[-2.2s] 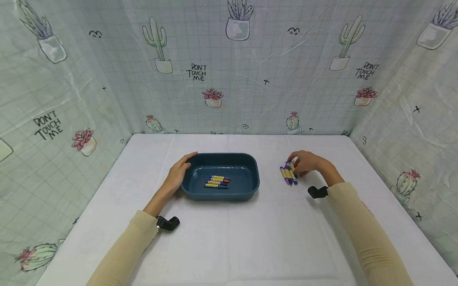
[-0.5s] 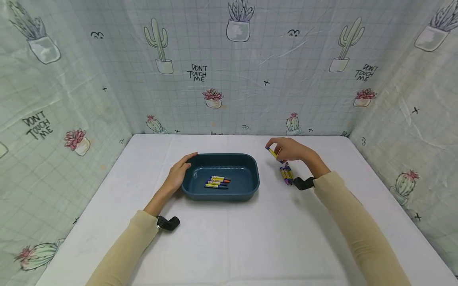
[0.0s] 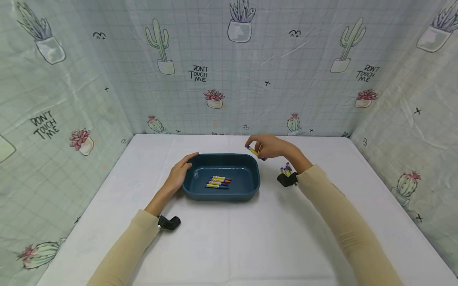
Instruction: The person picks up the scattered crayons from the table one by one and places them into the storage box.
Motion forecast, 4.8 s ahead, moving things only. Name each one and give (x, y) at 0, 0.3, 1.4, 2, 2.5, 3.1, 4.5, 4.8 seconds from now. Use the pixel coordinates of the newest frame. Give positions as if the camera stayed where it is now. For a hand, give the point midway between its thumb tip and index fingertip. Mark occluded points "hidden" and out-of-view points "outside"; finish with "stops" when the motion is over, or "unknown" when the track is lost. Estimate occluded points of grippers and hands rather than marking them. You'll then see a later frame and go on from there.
blue crayon with yellow wrapper: (255, 153) (240, 157) (221, 171) (221, 175) stops
right hand: (250, 152) (236, 157) (216, 170) (215, 173) (215, 175) (224, 164) (288, 167) (288, 172)

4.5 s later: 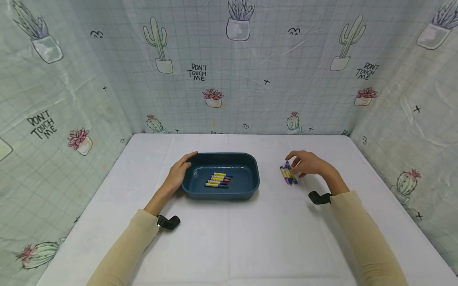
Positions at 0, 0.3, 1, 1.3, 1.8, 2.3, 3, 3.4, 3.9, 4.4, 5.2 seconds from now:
dark blue crayon with yellow wrapper: (293, 175) (293, 174) (292, 173) (291, 171) (284, 160) (264, 153) (238, 156) (228, 162) (224, 168) (223, 170) (223, 172)
right hand: (288, 166) (287, 171) (288, 172) (288, 170) (280, 159) (258, 151) (234, 155) (223, 160) (218, 166) (216, 169) (217, 170)

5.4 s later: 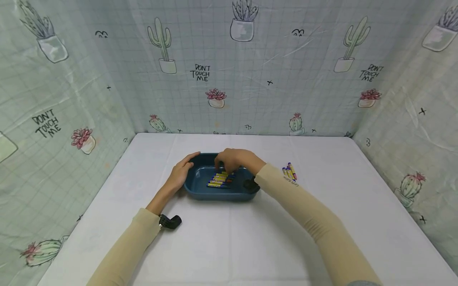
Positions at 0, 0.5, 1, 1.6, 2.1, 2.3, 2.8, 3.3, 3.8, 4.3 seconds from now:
right hand: (220, 170) (225, 160) (245, 151) (274, 151) (288, 159) (291, 162) (291, 167) (291, 168) (290, 168) (291, 163)

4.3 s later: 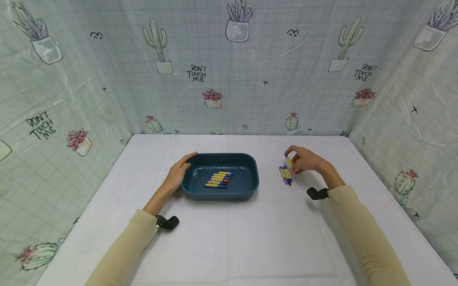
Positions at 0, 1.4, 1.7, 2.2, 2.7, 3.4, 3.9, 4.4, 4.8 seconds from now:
light purple crayon with yellow wrapper: (290, 163) (244, 151) (235, 156) (225, 163) (222, 169) stops
right hand: (287, 162) (241, 151) (232, 155) (223, 161) (218, 167) (217, 169) (219, 169) (228, 161) (255, 153)

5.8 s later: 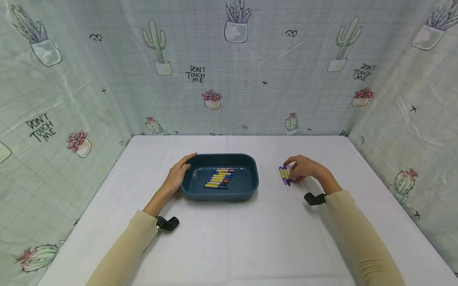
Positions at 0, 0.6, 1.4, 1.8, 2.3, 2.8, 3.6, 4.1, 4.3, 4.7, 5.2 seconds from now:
purple crayon with yellow wrapper: (288, 172) (288, 171) (285, 164) (275, 160) (251, 158) (228, 162) (216, 177) stops
right hand: (285, 171) (285, 170) (282, 163) (272, 159) (246, 157) (225, 162) (210, 176) (211, 178) (212, 175) (226, 166) (250, 156)

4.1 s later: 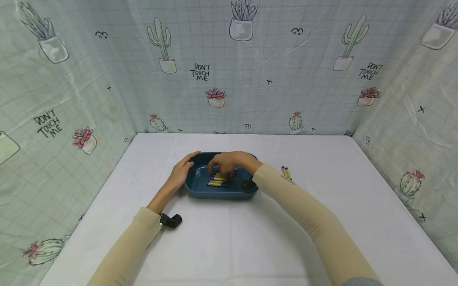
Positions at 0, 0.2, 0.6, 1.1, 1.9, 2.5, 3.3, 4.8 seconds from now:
dark crayon with yellow wrapper: (288, 173) (288, 173) (288, 173) (288, 173) (288, 173) (291, 175) (290, 173) (273, 157)
right hand: (214, 176) (216, 174) (230, 164) (253, 155) (285, 166) (287, 174) (287, 172) (267, 155)

